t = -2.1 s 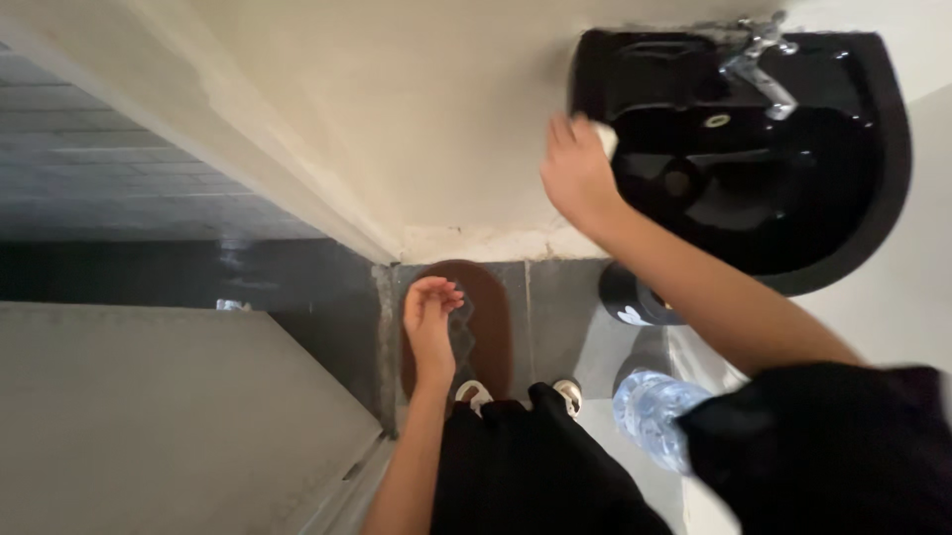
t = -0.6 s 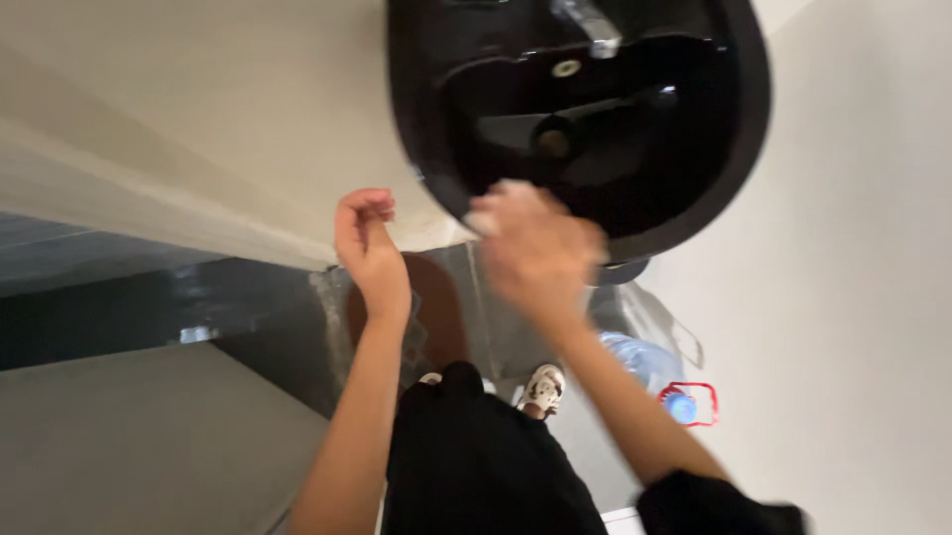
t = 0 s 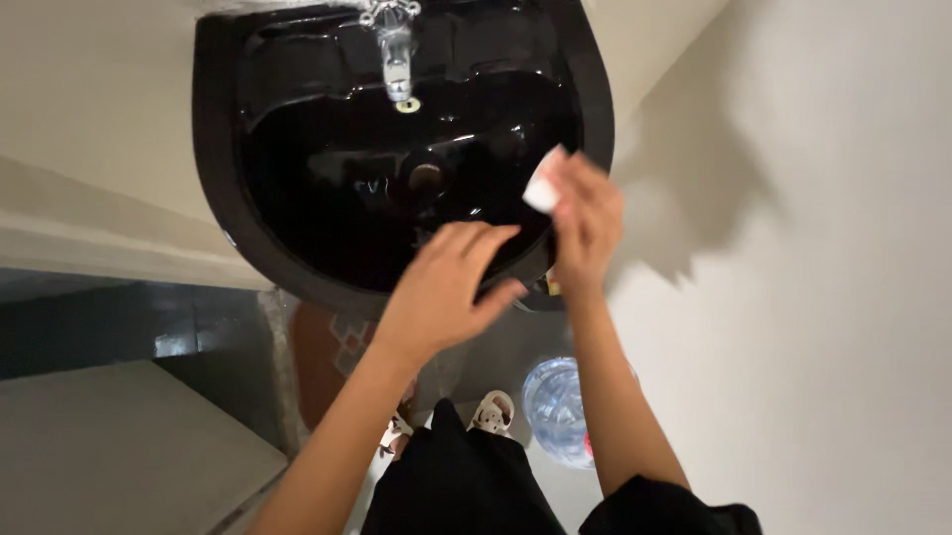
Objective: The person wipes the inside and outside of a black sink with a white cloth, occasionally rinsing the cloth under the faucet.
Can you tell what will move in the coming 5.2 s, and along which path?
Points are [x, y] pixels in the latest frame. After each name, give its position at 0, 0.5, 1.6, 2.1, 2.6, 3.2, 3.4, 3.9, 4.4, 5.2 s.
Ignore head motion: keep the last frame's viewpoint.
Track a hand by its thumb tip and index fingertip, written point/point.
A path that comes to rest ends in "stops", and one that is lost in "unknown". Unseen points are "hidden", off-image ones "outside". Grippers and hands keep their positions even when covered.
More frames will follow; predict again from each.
white sponge cloth: [546, 181] [614, 165] [589, 229] [553, 301] [482, 328] [361, 278] [245, 220] [30, 269] outside [404, 223]
left hand: [516, 287]/[508, 227] [541, 299]/[547, 236] [533, 296]/[537, 248] [456, 319]/[461, 304] [420, 430]/[445, 376] [35, 424]/[9, 350] [8, 336]/outside [207, 152]/[222, 113] [189, 35]/outside [170, 36]/[197, 35]
right hand: [564, 191]/[556, 160] [597, 167]/[591, 138] [590, 254]/[602, 209] [546, 319]/[590, 289] [451, 319]/[439, 344] [333, 259]/[279, 277] [240, 215]/[170, 220] [81, 248]/outside outside [373, 183]/[289, 193]

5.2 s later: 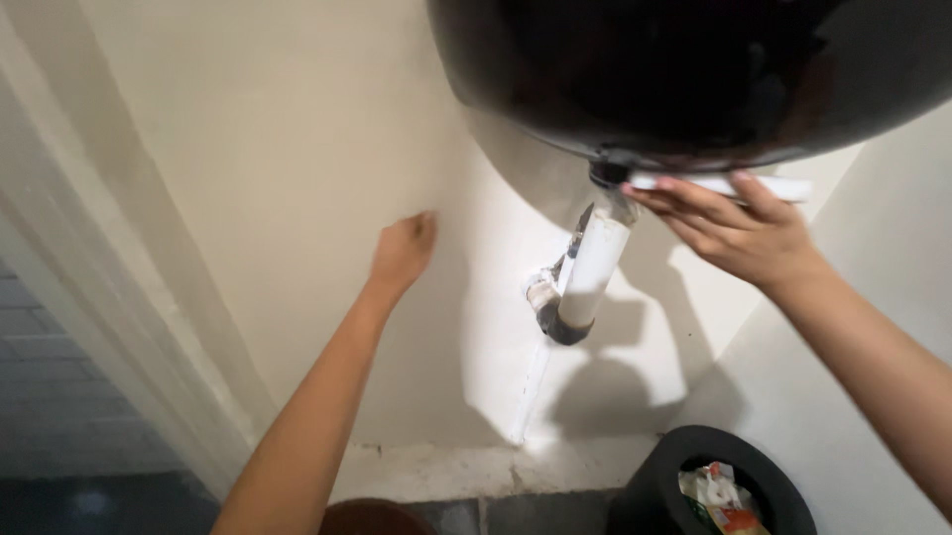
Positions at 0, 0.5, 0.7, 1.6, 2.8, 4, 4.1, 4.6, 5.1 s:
white sponge cloth: [721, 187] [664, 191] [685, 191] [660, 182] [606, 48] hidden hidden [599, 180] [466, 78]
left hand: [430, 219]/[427, 238] [514, 186]/[523, 185] [520, 196]/[520, 212] [488, 181]/[477, 140] [412, 167]/[398, 118] [448, 162]/[475, 104] [453, 156]/[482, 88] [442, 152]/[443, 107] [409, 220]/[408, 187]
right hand: [660, 206]/[623, 181] [619, 199]/[645, 193] [650, 205]/[731, 203] [717, 153]/[703, 129] [560, 92]/[529, 43] [735, 121]/[706, 89] [729, 120]/[698, 82] [565, 215]/[575, 170] [493, 129]/[499, 106]

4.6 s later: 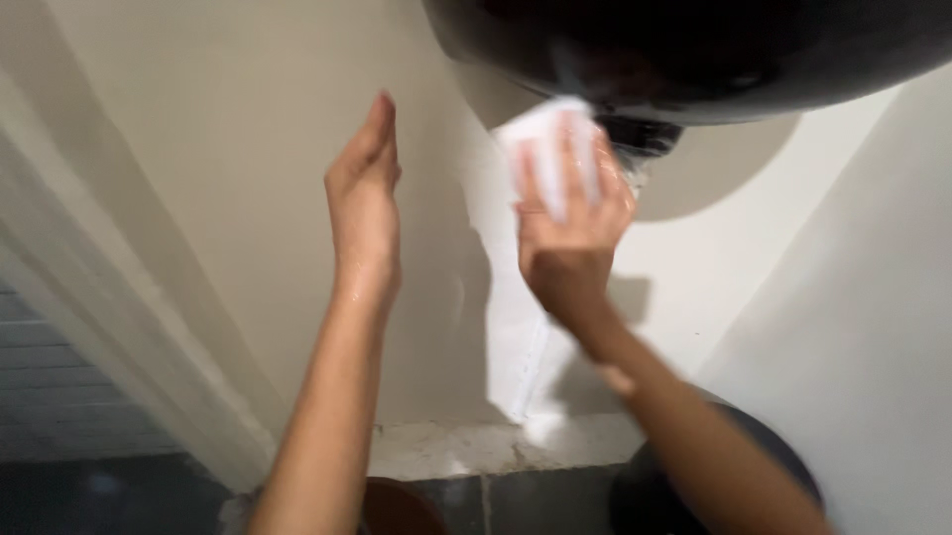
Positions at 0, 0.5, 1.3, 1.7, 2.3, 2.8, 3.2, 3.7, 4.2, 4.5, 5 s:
white sponge cloth: [550, 149] [417, 62] [550, 257] [718, 182] [572, 0] outside outside [677, 15] [678, 48] [652, 89] [607, 160]
left hand: [387, 140]/[385, 93] [373, 216]/[370, 182] [409, 268]/[420, 233] [466, 250]/[471, 206] outside outside outside [489, 24]/[486, 2] [488, 27]/[493, 25] [538, 46]/[552, 68] [428, 90]/[405, 75]
right hand: [522, 191]/[524, 141] [453, 111]/[456, 86] [554, 284]/[519, 262] [655, 225]/[706, 182] [575, 64]/[533, 26] outside outside [512, 56]/[502, 90] [698, 39]/[685, 49] [618, 117]/[613, 100] [615, 168]/[615, 163]

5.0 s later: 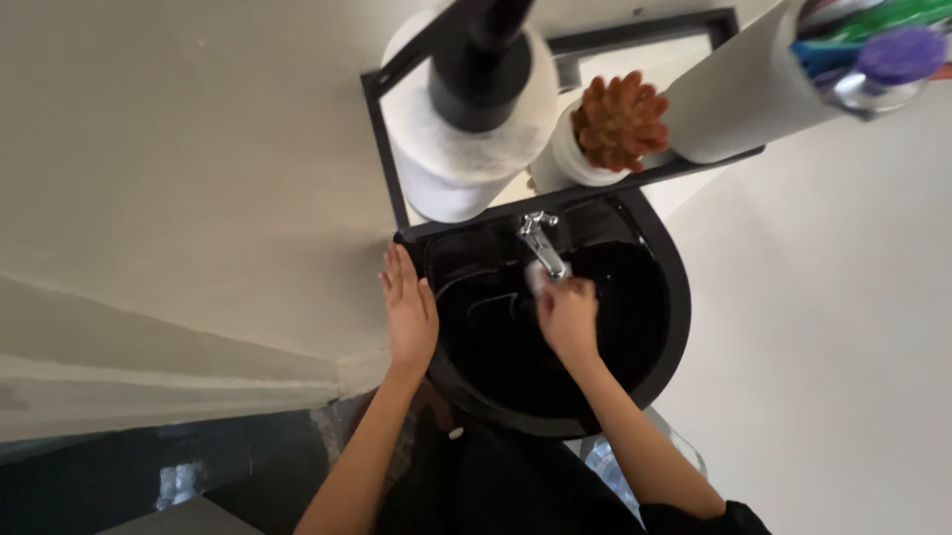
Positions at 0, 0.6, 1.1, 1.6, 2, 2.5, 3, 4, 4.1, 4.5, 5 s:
white sponge cloth: [538, 278] [430, 274] [466, 342] [563, 314] [547, 305] [531, 312] [540, 319] [520, 304] [515, 297] [516, 293] [507, 290]
chrome cross-shaped faucet handle: [535, 221] [535, 221] [535, 221] [545, 197] [543, 199] [518, 204] [518, 204] [512, 199] stops
left hand: [423, 278]/[398, 244] [392, 289]/[372, 255] [431, 265]/[442, 239] [535, 217]/[545, 200] [537, 202]/[522, 200] [549, 296]/[498, 272] [525, 308]/[529, 307] [533, 293]/[529, 280] [531, 290]/[533, 287] [530, 277]/[533, 301] [516, 279]/[521, 298]
right hand: [540, 298]/[544, 276] [440, 303]/[425, 275] [486, 373]/[462, 345] [587, 298]/[551, 291] [564, 286]/[531, 278] [532, 292]/[509, 293] [562, 289]/[554, 288] [509, 226]/[521, 195] stops

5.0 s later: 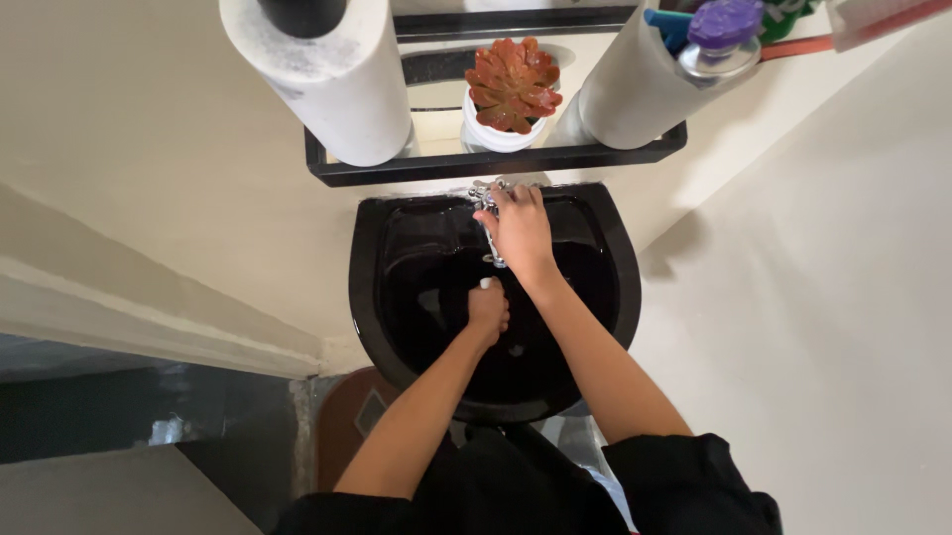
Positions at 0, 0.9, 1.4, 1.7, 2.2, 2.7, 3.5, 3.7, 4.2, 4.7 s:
white sponge cloth: [488, 285] [497, 299] [310, 101] [302, 60] [485, 149] [697, 151] [612, 189] [582, 178] [457, 202] [482, 202]
left hand: [498, 277]/[500, 295] [467, 295]/[492, 289] [348, 239]/[375, 232] [321, 207]/[355, 201] [405, 172]/[442, 172] [511, 154]/[531, 165] [527, 152]/[543, 164] [459, 155]/[480, 168] [364, 181]/[392, 198] [360, 184]/[396, 205]
right hand: [477, 215]/[494, 186] [481, 315]/[497, 285] [309, 191]/[296, 145] [308, 145]/[297, 98] [508, 185]/[462, 157] [678, 165]/[706, 118] [655, 191]/[636, 154] [618, 162]/[594, 143] [494, 169]/[455, 163] [517, 176]/[484, 163]

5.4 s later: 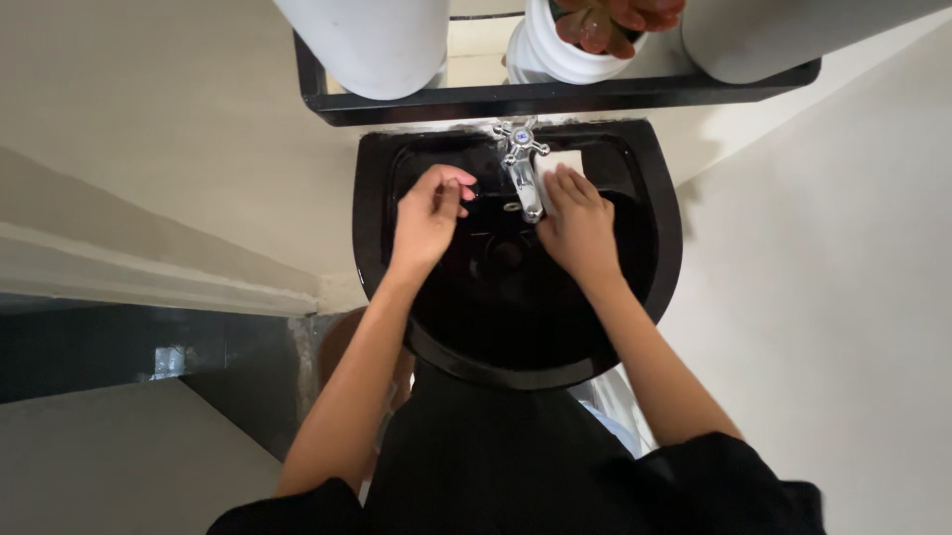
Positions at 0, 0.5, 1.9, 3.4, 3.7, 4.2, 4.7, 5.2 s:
white sponge cloth: [559, 174] [569, 223] [410, 294] [660, 150] [595, 172] [668, 152] [449, 204] [374, 209]
left hand: [457, 181]/[469, 180] [433, 190]/[445, 187] [383, 229]/[398, 224] [525, 242]/[530, 245] [518, 233]/[523, 231] [498, 222]/[508, 213] [374, 237]/[373, 215] [350, 257]/[361, 227]
right hand: [556, 223]/[553, 178] [557, 265]/[559, 230] [411, 341]/[383, 306] [646, 192]/[648, 141] [584, 219]/[585, 170] [642, 194]/[654, 142] [460, 254]/[458, 195] [391, 241]/[374, 203]

